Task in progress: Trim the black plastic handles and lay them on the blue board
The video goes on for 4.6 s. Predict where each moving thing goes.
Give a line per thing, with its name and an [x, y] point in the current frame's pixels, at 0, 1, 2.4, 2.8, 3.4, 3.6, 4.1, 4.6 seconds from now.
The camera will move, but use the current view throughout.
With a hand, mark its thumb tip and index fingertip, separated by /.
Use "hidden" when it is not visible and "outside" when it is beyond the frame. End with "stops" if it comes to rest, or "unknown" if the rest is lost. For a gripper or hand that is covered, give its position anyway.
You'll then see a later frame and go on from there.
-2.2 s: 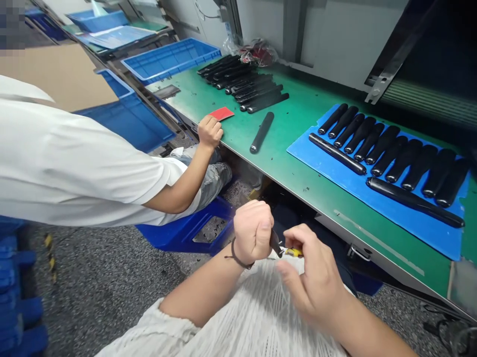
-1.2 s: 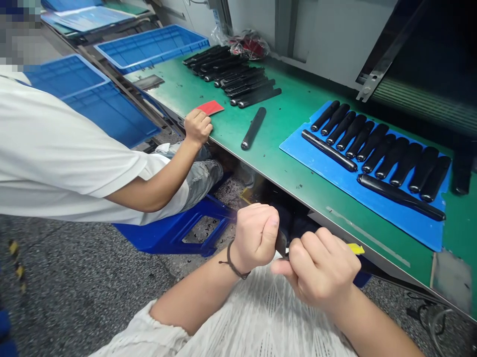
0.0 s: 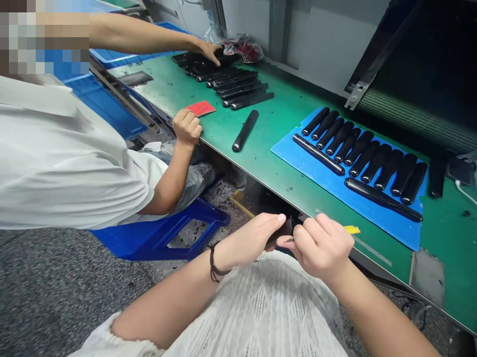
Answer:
yellow utility knife: [349, 230] [352, 226] hidden [354, 273] [297, 227] [306, 230] [265, 239] [275, 241]
black plastic handle: [280, 232] [283, 231] [241, 119] [235, 125] stops
black plastic handle: [437, 175] [437, 175] hidden [345, 192] [274, 222] [240, 224] [223, 199] [202, 204]
left hand: [286, 211]/[273, 240] [289, 211]/[270, 239] [246, 127]/[239, 124] [301, 162]/[321, 160] [279, 200]/[295, 198] [250, 193]/[270, 190] [238, 192]/[255, 178] [211, 175]/[224, 172]
right hand: [281, 239]/[301, 244] [305, 232]/[298, 230] unknown

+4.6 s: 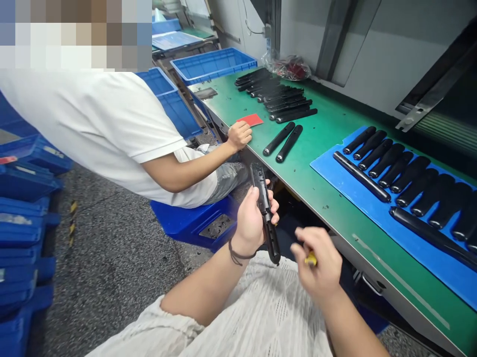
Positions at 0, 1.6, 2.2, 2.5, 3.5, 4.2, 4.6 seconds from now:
yellow utility knife: [311, 259] [393, 247] [377, 254] [356, 261] [294, 250] [313, 278] [366, 259]
black plastic handle: [265, 213] hidden [316, 237] [304, 223] [264, 211] [304, 261] [320, 267]
right hand: [293, 244]/[294, 226] [307, 245]/[329, 241] [295, 264]/[316, 253] [278, 293]/[306, 271] [279, 250]/[284, 226] [316, 278]/[307, 276] [290, 289]/[315, 281]

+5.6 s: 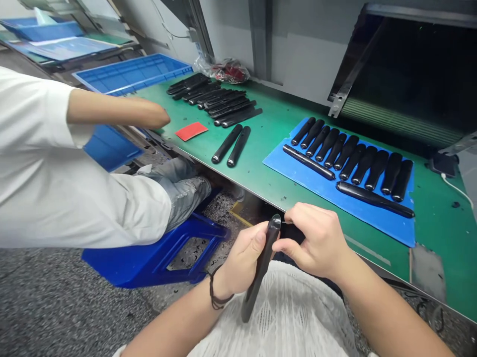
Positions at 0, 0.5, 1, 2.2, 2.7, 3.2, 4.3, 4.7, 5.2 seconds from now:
yellow utility knife: [310, 227] [342, 221] [326, 240] [319, 251] [367, 196] [399, 160] [361, 209] [336, 241] [258, 279]
black plastic handle: [262, 268] [265, 268] [266, 253] [256, 218] [244, 202] [260, 161] [254, 139] stops
black plastic handle: hidden hidden hidden hidden hidden hidden [337, 219] [280, 242] [229, 215]
left hand: [264, 228]/[271, 250] [270, 222]/[276, 245] [264, 205]/[272, 229] [248, 169]/[260, 189] [230, 155]/[244, 174] [273, 146]/[270, 142] [342, 240]/[357, 209] [276, 228]/[296, 232] [215, 194]/[230, 187]
right hand: [272, 246]/[289, 234] [271, 239]/[294, 236] [264, 262]/[282, 255] [251, 281]/[278, 272] [290, 245]/[281, 238] [388, 159]/[390, 157] unknown

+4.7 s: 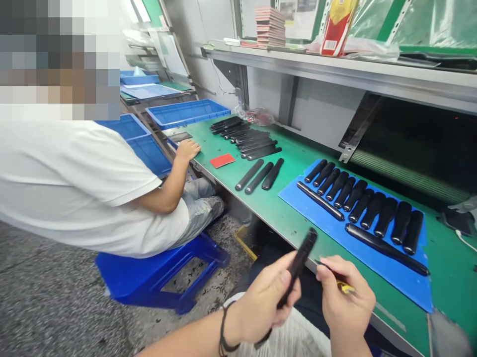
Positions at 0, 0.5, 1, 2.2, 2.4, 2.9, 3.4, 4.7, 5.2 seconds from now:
yellow utility knife: [343, 286] [265, 316] [290, 254] [343, 250] [336, 254] [329, 260] [314, 277] [271, 298] [286, 291]
black plastic handle: [291, 278] [245, 242] [250, 248] [277, 260] [275, 257] [274, 251] [265, 239] [250, 256] [245, 274]
left hand: [289, 263]/[305, 270] [237, 221]/[250, 216] [252, 232]/[264, 220] [276, 248]/[281, 228] [276, 243]/[281, 225] [275, 237]/[281, 221] [262, 225]/[268, 211] [239, 242]/[233, 223] [241, 259]/[244, 272]
right hand: [313, 274]/[312, 274] [253, 297]/[250, 300] [282, 262]/[279, 244] [279, 254]/[300, 252] [273, 258]/[295, 255] [262, 276]/[285, 268] [242, 313]/[273, 292] [253, 291]/[254, 290] [270, 280]/[267, 277]

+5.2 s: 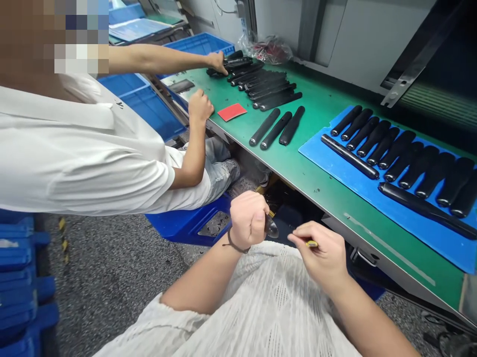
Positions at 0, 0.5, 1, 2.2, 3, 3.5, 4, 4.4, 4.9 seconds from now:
yellow utility knife: [311, 244] [341, 222] [354, 224] [383, 219] [351, 239] [342, 243] [340, 246] [297, 224] [297, 253]
black plastic handle: [269, 226] [277, 242] [284, 231] [292, 246] [293, 228] [279, 208] [262, 202] [250, 201] [272, 206]
left hand: [264, 212]/[267, 224] [277, 222]/[273, 233] [280, 212]/[280, 229] [302, 220]/[294, 239] [295, 181]/[299, 208] [271, 156]/[280, 183] [237, 167]/[250, 176] [229, 175]/[239, 184] [246, 179]/[250, 180]
right hand: [293, 233]/[291, 231] [272, 269]/[295, 245] [277, 253]/[303, 244] [301, 231]/[325, 235] [288, 249]/[306, 246] [271, 271]/[298, 259] [279, 248]/[294, 243] [291, 224]/[292, 217] [282, 239]/[283, 240]

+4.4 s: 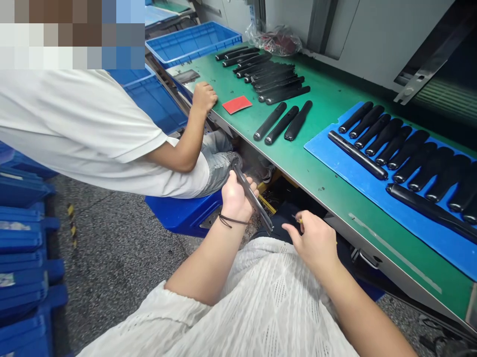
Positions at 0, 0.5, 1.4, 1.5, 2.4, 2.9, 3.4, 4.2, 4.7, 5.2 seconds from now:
yellow utility knife: [300, 222] [299, 252] [304, 243] [304, 243] [317, 230] [380, 242] [333, 235] [358, 232] outside outside
black plastic handle: [252, 196] [277, 203] [301, 238] [300, 237] [308, 232] [310, 228] [310, 228] [313, 211] [305, 137] [344, 91]
left hand: [232, 169]/[242, 178] [249, 173]/[253, 175] [290, 216]/[286, 229] [290, 215]/[287, 228] [304, 204]/[288, 229] [307, 205]/[292, 231] [309, 212]/[294, 245] [306, 205]/[292, 218] [322, 129]/[316, 125] [360, 112]/[340, 126]
right hand: [293, 221]/[294, 214] [284, 236]/[285, 238] [290, 256]/[307, 258] [292, 255]/[309, 259] [300, 252]/[317, 240] [299, 241]/[326, 247] [326, 235]/[324, 234] [350, 224]/[347, 214] outside outside

